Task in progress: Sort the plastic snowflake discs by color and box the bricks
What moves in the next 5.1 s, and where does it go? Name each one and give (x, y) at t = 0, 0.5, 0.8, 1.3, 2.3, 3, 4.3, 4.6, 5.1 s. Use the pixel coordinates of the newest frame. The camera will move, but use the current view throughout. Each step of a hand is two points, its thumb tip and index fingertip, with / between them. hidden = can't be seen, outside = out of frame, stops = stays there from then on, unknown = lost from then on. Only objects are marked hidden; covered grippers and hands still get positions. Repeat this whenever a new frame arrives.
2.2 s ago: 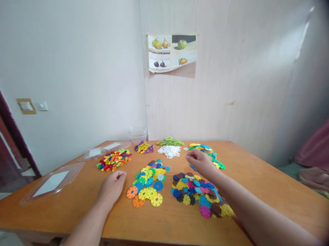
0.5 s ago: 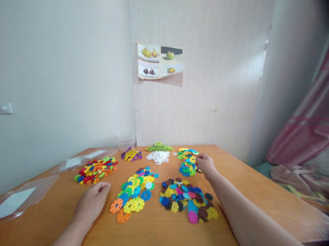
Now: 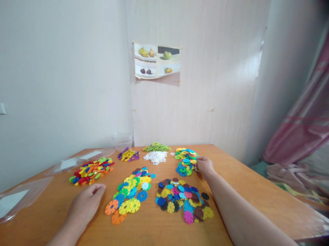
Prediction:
yellow snowflake disc: (124, 208) (124, 208) (124, 208) (124, 208) (181, 158) hidden hidden hidden hidden
yellow snowflake disc: (134, 205) (134, 205) (134, 205) (134, 205) (134, 205) (134, 205) (134, 205) (157, 171) hidden
right hand: (197, 164)/(196, 161) (199, 162)/(197, 159) (187, 160)/(186, 160) (131, 208)/(136, 203) (181, 157)/(182, 160) (197, 164)/(197, 160) (137, 202)/(140, 202) (160, 170)/(160, 172) (198, 164)/(197, 163)

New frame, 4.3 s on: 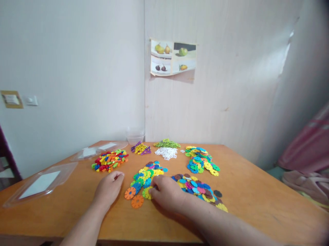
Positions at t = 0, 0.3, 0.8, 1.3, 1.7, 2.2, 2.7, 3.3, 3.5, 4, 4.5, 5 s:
yellow snowflake disc: (149, 193) (171, 164) hidden hidden hidden hidden hidden hidden hidden hidden hidden hidden
light green snowflake disc: hidden (147, 193) (147, 193) (147, 193) (147, 193) (147, 193) (147, 192) (151, 185) (167, 169) hidden hidden hidden
right hand: (153, 191)/(154, 191) (173, 164)/(174, 166) (209, 162)/(208, 161) (209, 163)/(209, 162) (203, 158)/(202, 159) (155, 190)/(155, 191) (147, 199)/(152, 193) (152, 189)/(151, 184) (170, 168)/(168, 167) (210, 158)/(210, 159) (208, 157)/(208, 159) (200, 155)/(199, 158)

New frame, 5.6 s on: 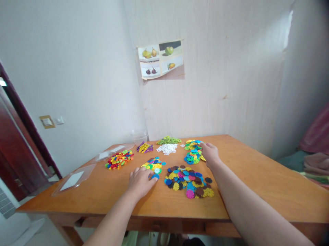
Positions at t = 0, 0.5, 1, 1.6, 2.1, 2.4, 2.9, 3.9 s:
blue snowflake disc: (155, 177) (155, 176) (167, 165) (201, 151) hidden hidden hidden hidden
orange snowflake disc: (133, 183) (133, 183) (133, 183) (133, 183) (133, 183) (133, 183) (133, 183) (147, 167)
left hand: (156, 178)/(154, 177) (155, 179)/(152, 177) (165, 164)/(164, 164) (147, 162)/(146, 162) unknown
right hand: (200, 144)/(200, 148) (201, 143)/(202, 147) (180, 148)/(179, 147) (199, 147)/(199, 149) (203, 149)/(203, 150) (198, 149)/(197, 150) (190, 152)/(190, 154) (175, 159)/(176, 162)

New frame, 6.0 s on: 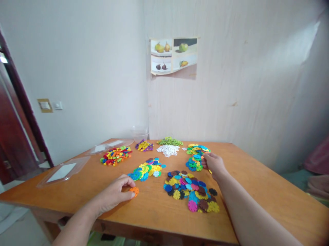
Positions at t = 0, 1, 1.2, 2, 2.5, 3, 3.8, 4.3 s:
orange snowflake disc: (134, 191) (171, 168) (175, 165) (209, 162) hidden hidden hidden hidden
blue snowflake disc: (132, 177) (132, 177) (132, 177) hidden hidden hidden (145, 166) (178, 161)
left hand: (135, 193)/(134, 189) (171, 166)/(169, 165) (173, 162)/(172, 162) (142, 157)/(141, 157) (135, 164)/(135, 162) unknown

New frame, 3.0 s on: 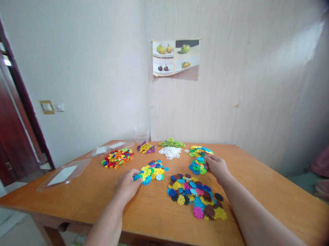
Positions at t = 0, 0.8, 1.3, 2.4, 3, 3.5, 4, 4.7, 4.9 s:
blue snowflake disc: hidden (147, 170) (181, 165) (212, 160) (209, 160) stops
right hand: (204, 158)/(204, 160) (189, 161)/(189, 165) (182, 163)/(185, 169) (214, 159)/(216, 164) (191, 159)/(185, 166) (180, 170)/(176, 180) (182, 167)/(181, 176) stops

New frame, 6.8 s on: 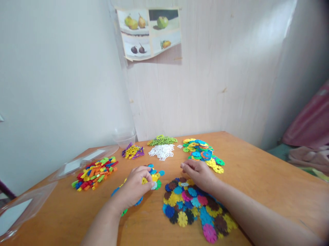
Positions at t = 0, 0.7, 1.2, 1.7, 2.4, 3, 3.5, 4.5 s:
small white snowflake disc: (154, 185) (165, 187) (173, 188) (173, 188) hidden hidden hidden hidden
small yellow snowflake disc: hidden hidden hidden (155, 178) (175, 187) stops
left hand: (153, 184)/(151, 185) (162, 179)/(163, 183) (149, 187)/(158, 176) (152, 177)/(155, 177) (171, 179)/(171, 183) (152, 181)/(157, 175) (153, 185)/(158, 179) (154, 188)/(154, 183)

